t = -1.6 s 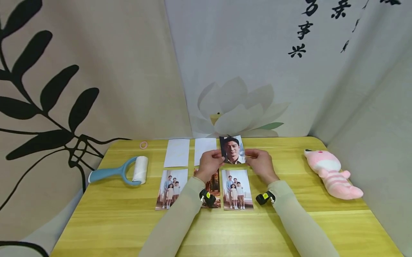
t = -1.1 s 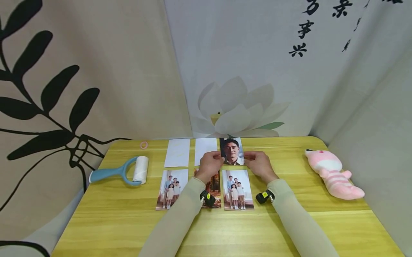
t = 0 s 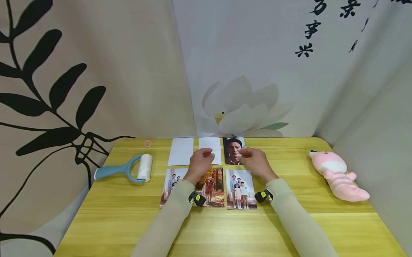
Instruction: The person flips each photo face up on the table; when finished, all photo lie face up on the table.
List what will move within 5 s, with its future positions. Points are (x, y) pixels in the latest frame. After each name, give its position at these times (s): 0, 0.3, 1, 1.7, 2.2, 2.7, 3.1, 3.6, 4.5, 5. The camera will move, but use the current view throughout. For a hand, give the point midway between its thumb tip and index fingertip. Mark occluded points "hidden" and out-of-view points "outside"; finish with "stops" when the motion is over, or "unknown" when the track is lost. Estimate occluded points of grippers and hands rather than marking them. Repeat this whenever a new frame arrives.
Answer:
photo of a man in a dark sweater: (211, 147) (211, 147) (211, 147) (208, 148) (207, 146) (207, 142) (212, 137) (211, 140) (210, 144) (211, 144)
left hand: (210, 152) (202, 151) (198, 150) (196, 150) (197, 149) (200, 146) (208, 147) (213, 150) (199, 150) (198, 149)
right hand: (235, 154) (222, 154) (206, 159) (205, 154) (206, 155) (208, 145) (209, 140) (213, 141) (214, 143) (218, 145)

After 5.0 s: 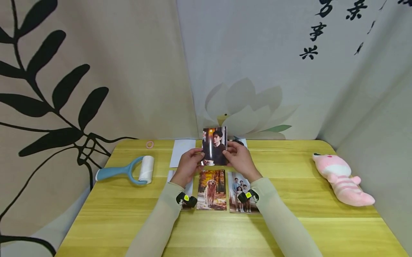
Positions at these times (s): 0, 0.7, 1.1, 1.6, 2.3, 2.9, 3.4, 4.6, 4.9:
left hand: (201, 151) (198, 152) (199, 154) (198, 156) (197, 157) (193, 153) (178, 152) (169, 151) (167, 152)
right hand: (221, 147) (219, 155) (219, 155) (218, 157) (217, 155) (212, 154) (197, 154) (177, 161) (177, 160)

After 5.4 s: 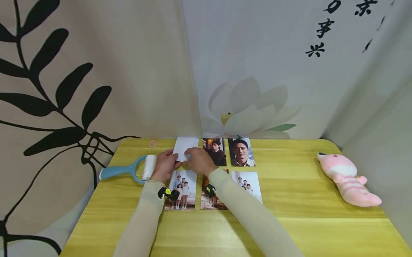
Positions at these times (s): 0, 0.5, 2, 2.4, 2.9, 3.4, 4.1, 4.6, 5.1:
golden retriever photo: (185, 149) (184, 147) (191, 143) (191, 144) (188, 149) (188, 148) (188, 147) (188, 149) (187, 151)
left hand: (173, 152) (172, 150) (192, 151) (191, 151) (178, 152) stops
right hand: (181, 158) (183, 153) (191, 143) (193, 149) (193, 148) (196, 144) (196, 147) stops

